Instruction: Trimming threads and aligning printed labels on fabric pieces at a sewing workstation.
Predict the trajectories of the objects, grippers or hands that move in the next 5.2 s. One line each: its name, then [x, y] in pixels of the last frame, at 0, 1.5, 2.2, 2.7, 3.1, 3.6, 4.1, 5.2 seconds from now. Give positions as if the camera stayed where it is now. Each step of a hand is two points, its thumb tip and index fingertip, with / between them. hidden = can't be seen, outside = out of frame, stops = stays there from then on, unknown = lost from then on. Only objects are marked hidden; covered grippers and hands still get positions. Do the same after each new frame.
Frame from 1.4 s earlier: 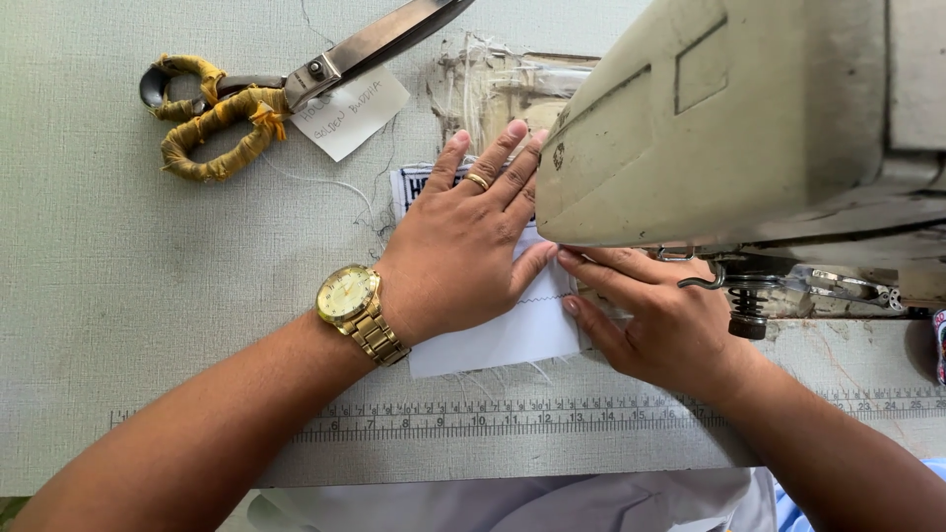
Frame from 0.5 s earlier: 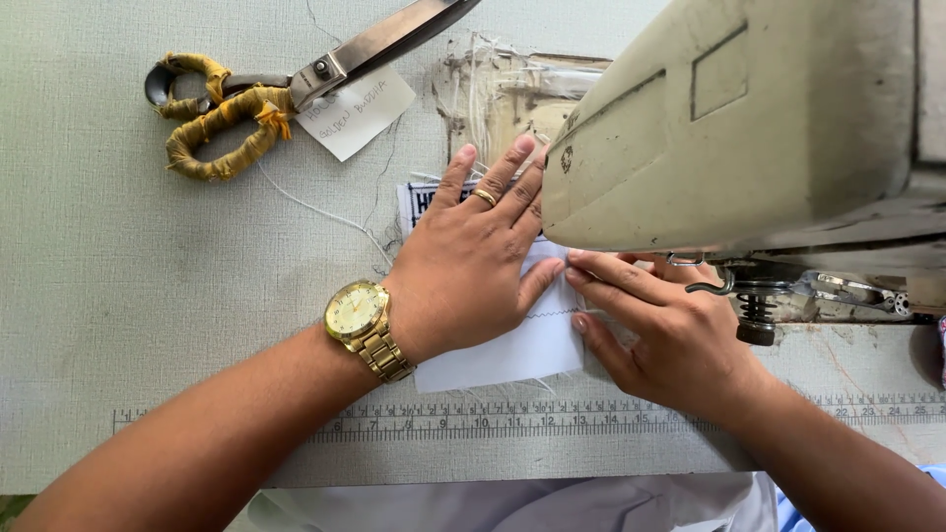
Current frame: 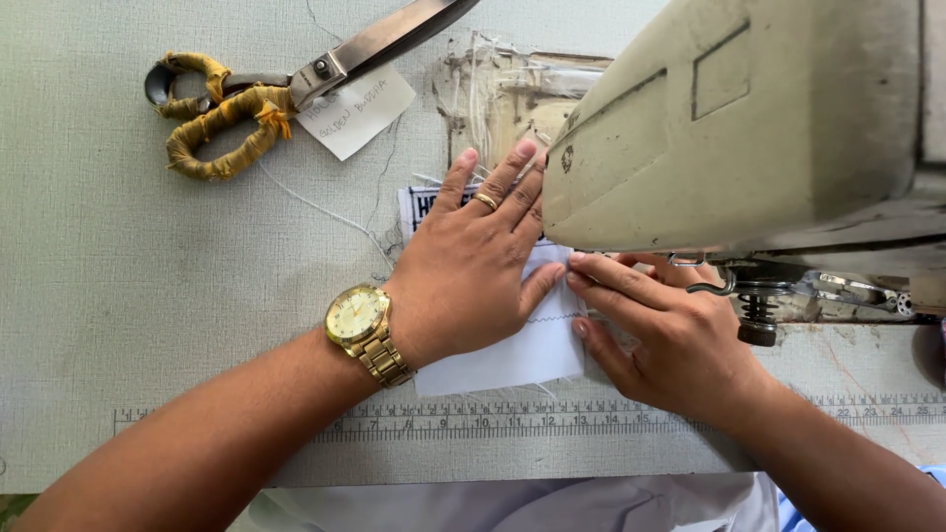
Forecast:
white fabric piece with black lettered label: [494, 290] [500, 295] [505, 363] [527, 507] [523, 507] [515, 494] [511, 508] [515, 514]
small metal thread snips: [857, 293] [857, 293] [857, 293] [845, 301] [724, 338] [523, 336] [530, 338] [550, 348]
left hand: [566, 270]/[547, 188] [569, 277]/[549, 170] [577, 349]/[543, 237] [507, 524]/[452, 429] [476, 440]/[454, 405] [454, 396]/[439, 395] [461, 416]/[450, 411] [459, 412]/[451, 369]
right hand: [583, 313]/[571, 281] [757, 399]/[744, 349] unknown

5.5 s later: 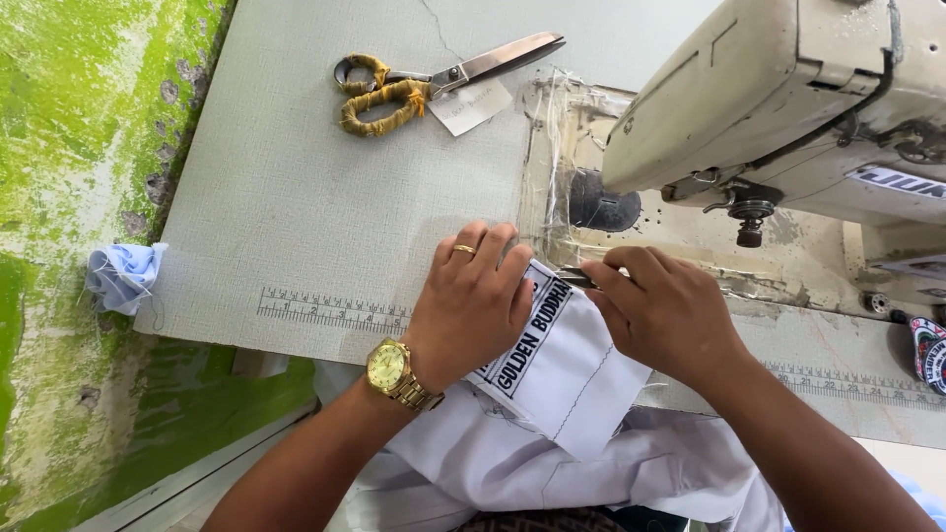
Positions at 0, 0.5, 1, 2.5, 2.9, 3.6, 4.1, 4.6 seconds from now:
white fabric piece with black lettered label: [559, 359] [586, 354] [619, 357] [625, 362] stops
small metal thread snips: [585, 278] [632, 320] [633, 341] [632, 340] [629, 338] [629, 338] [642, 335] [639, 344]
left hand: [529, 281]/[528, 254] [547, 288]/[550, 261] [564, 331]/[552, 296] [588, 362]/[580, 323] stops
right hand: [590, 291]/[587, 270] [626, 327]/[632, 299] [635, 359]/[627, 323] [642, 357]/[643, 332] [640, 353]/[637, 330] [638, 352]/[637, 329] [646, 345]/[643, 327] [645, 353]/[642, 332]

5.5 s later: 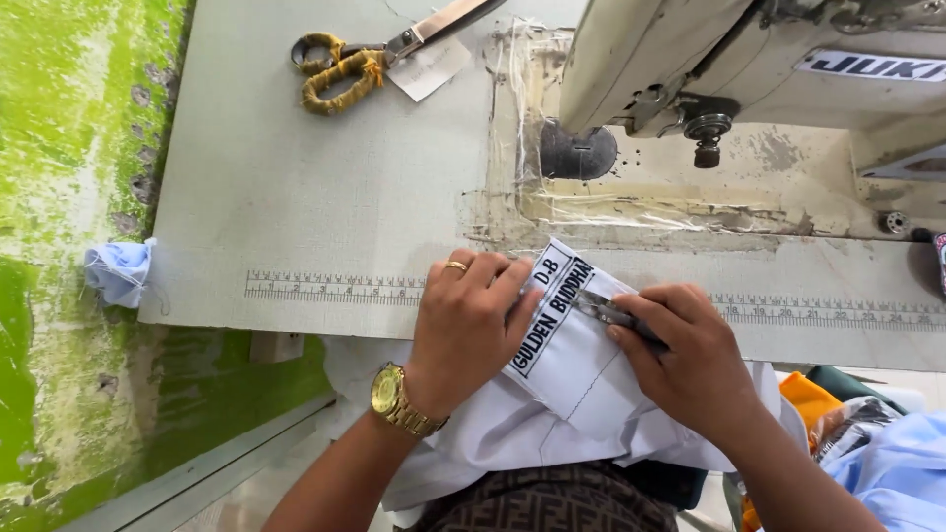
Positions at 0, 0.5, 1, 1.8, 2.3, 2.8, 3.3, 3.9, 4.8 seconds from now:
white fabric piece with black lettered label: [576, 338] [578, 330] [574, 331] [556, 323] [560, 328] [594, 367] [614, 374] [619, 381] [634, 390]
small metal thread snips: [609, 312] [567, 280] [623, 281] [658, 236] [639, 231] [659, 308] [669, 325] [664, 327] [678, 336]
left hand: [535, 287]/[524, 273] [533, 268]/[527, 274] [550, 294]/[529, 289] [511, 305]/[518, 286] [502, 305]/[511, 299] [552, 321]/[570, 338] [572, 339]/[570, 367] [581, 351]/[597, 372] [596, 352]/[597, 380]
right hand: [616, 329]/[616, 302] [580, 294]/[576, 273] [621, 290]/[626, 267] [663, 256]/[663, 224] [657, 248]/[651, 220] [667, 328]/[678, 297] [676, 339]/[683, 307] [674, 341]/[678, 307] [692, 345]/[686, 319]

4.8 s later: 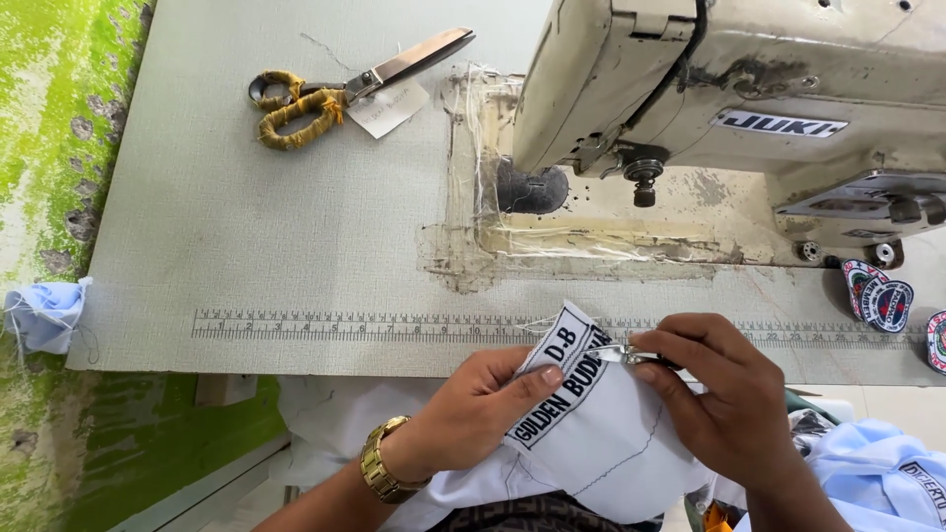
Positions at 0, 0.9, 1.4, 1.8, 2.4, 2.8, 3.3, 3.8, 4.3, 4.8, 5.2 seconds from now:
white fabric piece with black lettered label: [594, 408] [590, 413] [596, 415] [597, 416] [598, 413] [597, 411] [597, 416] [590, 417] [583, 407] [556, 371] [547, 406]
small metal thread snips: [633, 355] [619, 351] [627, 344] [622, 355] [628, 356] [622, 356] [611, 363] [605, 368] [626, 371] [595, 348] [604, 353]
left hand: [558, 373]/[560, 400] [554, 365]/[564, 386] [560, 371]/[568, 391] [560, 371]/[570, 387] [563, 372]/[562, 400] [561, 375]/[574, 396] [565, 379]/[586, 392] [551, 370]/[568, 392] [539, 354]/[556, 356] [524, 352]/[541, 344] [525, 349]/[491, 393]
right hand: [645, 363]/[639, 338] [632, 362]/[635, 331] [638, 360]/[646, 328] [639, 368]/[645, 336] [643, 368]/[651, 337] [634, 371]/[645, 337] [623, 378]/[625, 347] [618, 384]/[618, 349] [633, 387]/[637, 354] [595, 362]/[604, 335] [608, 365]/[618, 338]

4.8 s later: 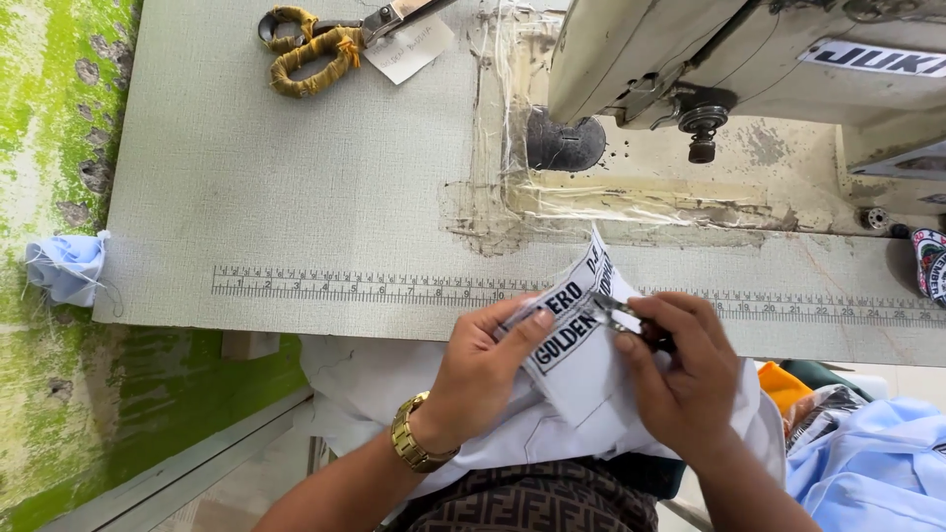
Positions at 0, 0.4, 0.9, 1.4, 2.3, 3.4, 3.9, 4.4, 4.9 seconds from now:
white fabric piece with black lettered label: [587, 343] [577, 380] [577, 386] [565, 372] [587, 377] [541, 394] [549, 403] [549, 402] [549, 394]
left hand: [553, 322]/[571, 313] [555, 319]/[516, 363] [565, 327]/[531, 369] [555, 304]/[528, 349] [559, 318]/[522, 367] [555, 315]/[508, 357] [566, 320]/[520, 363] [564, 315]/[517, 361] [561, 315]/[510, 357]
right hand: [627, 334]/[639, 306] [643, 338]/[656, 309] [635, 341]/[647, 312] [634, 350]/[643, 317] [641, 344]/[650, 310] [644, 334]/[647, 305] [643, 340]/[639, 314] stops

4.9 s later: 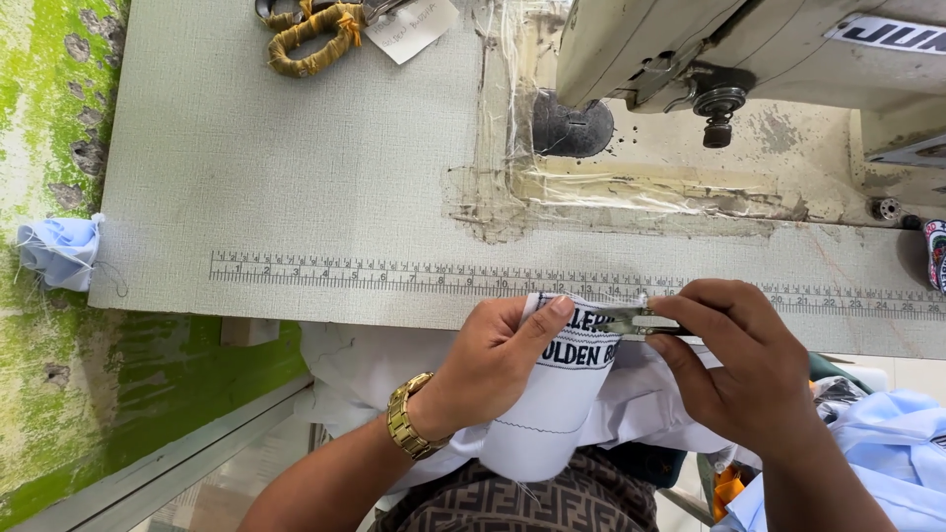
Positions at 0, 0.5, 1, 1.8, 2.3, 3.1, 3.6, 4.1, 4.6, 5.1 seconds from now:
white fabric piece with black lettered label: [553, 386] [556, 392] [561, 399] [565, 386] [566, 381] [566, 375] [564, 376] [565, 374] [577, 390] [559, 383]
right hand: [655, 334]/[656, 304] [643, 342]/[645, 304] [643, 334]/[647, 307] [641, 334]/[645, 308] [640, 329]/[648, 301] [638, 326]/[648, 297] [636, 328]/[647, 300] [638, 327]/[647, 301] [632, 330]/[639, 303] [628, 335]/[632, 305]

